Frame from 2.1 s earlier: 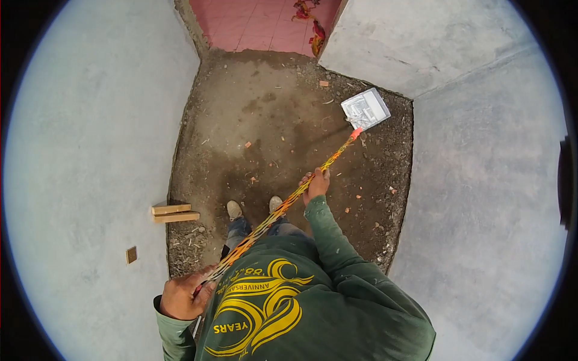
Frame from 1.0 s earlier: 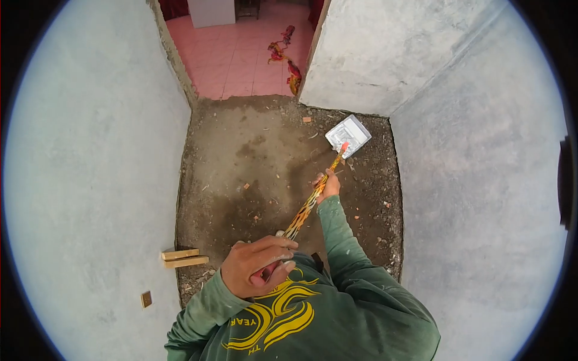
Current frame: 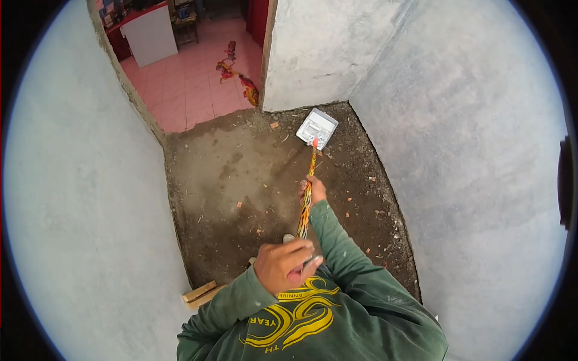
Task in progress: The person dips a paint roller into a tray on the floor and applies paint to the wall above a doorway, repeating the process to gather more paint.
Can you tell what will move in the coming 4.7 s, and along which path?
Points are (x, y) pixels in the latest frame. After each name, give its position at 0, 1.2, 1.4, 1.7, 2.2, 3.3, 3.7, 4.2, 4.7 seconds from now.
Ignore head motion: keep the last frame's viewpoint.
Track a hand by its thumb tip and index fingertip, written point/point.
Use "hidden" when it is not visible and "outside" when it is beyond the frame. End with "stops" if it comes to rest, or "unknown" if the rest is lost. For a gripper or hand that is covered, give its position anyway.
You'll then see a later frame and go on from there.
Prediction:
paint roller on yellow-orange patterned pole: (309, 187) (289, 196) (293, 193) (297, 197) (298, 196) (283, 202) (287, 196) (294, 208) (295, 201)
left hand: (316, 262)/(308, 260) (279, 262)/(277, 258) (282, 263)/(281, 260) (272, 298)/(273, 293) (288, 265)/(286, 263) (263, 295)/(263, 292) (278, 258)/(278, 255) (280, 296)/(278, 292) (274, 295)/(274, 291)
right hand: (308, 176)/(308, 181) (291, 176)/(291, 179) (294, 174)/(295, 177) (290, 191)/(292, 190) (295, 179)/(296, 180) (280, 193)/(283, 191) (290, 172)/(292, 172) (291, 195)/(297, 190) (287, 201)/(290, 196)

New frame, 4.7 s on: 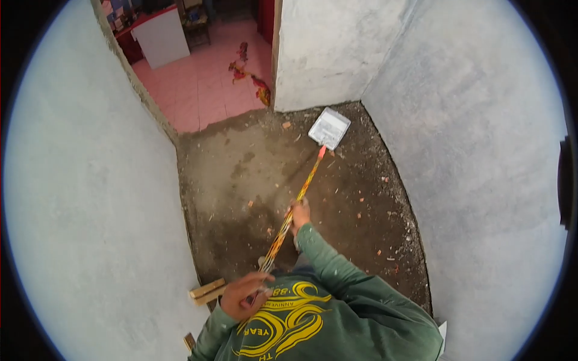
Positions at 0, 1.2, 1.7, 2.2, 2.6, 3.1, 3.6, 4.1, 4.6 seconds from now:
paint roller on yellow-orange patterned pole: (299, 199) hidden hidden (431, 148) outside hidden hidden hidden hidden

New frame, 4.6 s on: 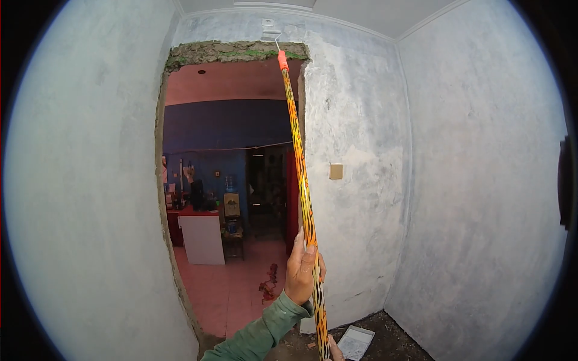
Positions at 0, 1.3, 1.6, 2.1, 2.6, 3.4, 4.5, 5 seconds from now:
paint roller on yellow-orange patterned pole: (303, 185) (293, 188) (297, 184) (302, 179) (303, 169) (300, 183) (303, 173) (310, 171)
left hand: (310, 246)/(306, 223) (302, 248)/(297, 227) (308, 255)/(297, 231) (314, 257)/(304, 234) (319, 258)/(309, 236) (316, 284)/(309, 263) (322, 262)/(314, 243) (331, 261)/(322, 243)
right hand: (328, 357)/(329, 336) (316, 346)/(321, 326) (322, 338)/(328, 318) (326, 320)/(328, 302) (329, 307)/(331, 291) (323, 326)/(326, 310) (328, 301)/(331, 287) (337, 300)/(339, 286)

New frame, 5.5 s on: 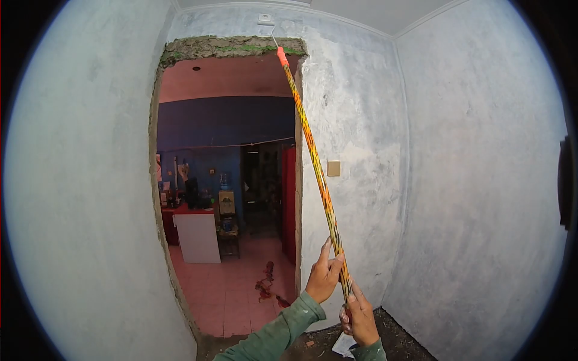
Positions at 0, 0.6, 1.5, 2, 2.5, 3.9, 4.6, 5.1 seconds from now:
paint roller on yellow-orange patterned pole: (317, 167) (325, 167) (319, 173) (307, 185) (295, 190) (281, 168) (293, 186) (308, 193)
left hand: (341, 255)/(330, 236) (350, 252)/(338, 234) (342, 262)/(331, 244) (331, 271)/(321, 254) (318, 282)/(307, 263) (297, 236)/(292, 220) (315, 289)/(303, 268) (327, 286)/(317, 265)
right hand: (351, 295)/(350, 280) (359, 291)/(357, 275) (350, 300)/(349, 284) (337, 331)/(333, 316) (325, 339)/(323, 323) (302, 306)/(303, 288) (320, 343)/(320, 326) (332, 340)/(331, 323)

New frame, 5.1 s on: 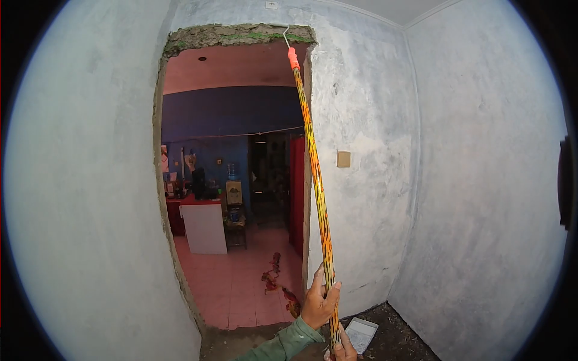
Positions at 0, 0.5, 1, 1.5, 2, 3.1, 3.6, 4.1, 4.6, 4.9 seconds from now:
paint roller on yellow-orange patterned pole: (319, 185) (325, 169) (325, 168) (323, 180) (342, 175) (353, 173) (352, 174) (350, 157) (351, 135) (354, 126)
left hand: (337, 285)/(326, 263) (346, 257)/(334, 237) (346, 247)/(333, 228) (343, 267)/(331, 247) (362, 262)/(349, 241) (373, 268)/(358, 248) (375, 269)/(357, 247) (372, 241)/(356, 219) (373, 205)/(356, 183) (375, 188)/(356, 167)
right hand: (340, 342)/(339, 323) (349, 320)/(347, 303) (347, 310)/(347, 296) (345, 326)/(342, 312) (362, 327)/(359, 311) (379, 310)/(374, 295) (375, 304)/(376, 289) (375, 280)/(375, 263) (377, 245)/(377, 226) (380, 227)/(380, 209)

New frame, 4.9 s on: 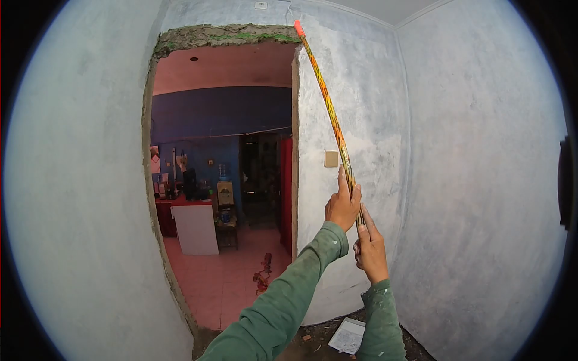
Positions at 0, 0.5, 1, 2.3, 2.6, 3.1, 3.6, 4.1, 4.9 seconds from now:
paint roller on yellow-orange patterned pole: (335, 125) (337, 132) (339, 173) (341, 115) (338, 127) (339, 176) (341, 146) (340, 118) (333, 178)
left hand: (357, 187)/(339, 166) (358, 203)/(342, 180) (363, 268)/(345, 245) (364, 175)/(343, 154) (362, 195)/(342, 171) (366, 272)/(346, 247) (369, 232)/(349, 206) (365, 177)/(343, 156) (360, 279)/(340, 253)
right hand: (363, 227)/(363, 209) (365, 242)/(365, 223) (364, 305)/(365, 288) (373, 221)/(370, 199) (369, 241)/(368, 220) (366, 309)/(368, 291) (372, 275)/(373, 255) (372, 219)/(372, 199) (359, 315)/(363, 296)

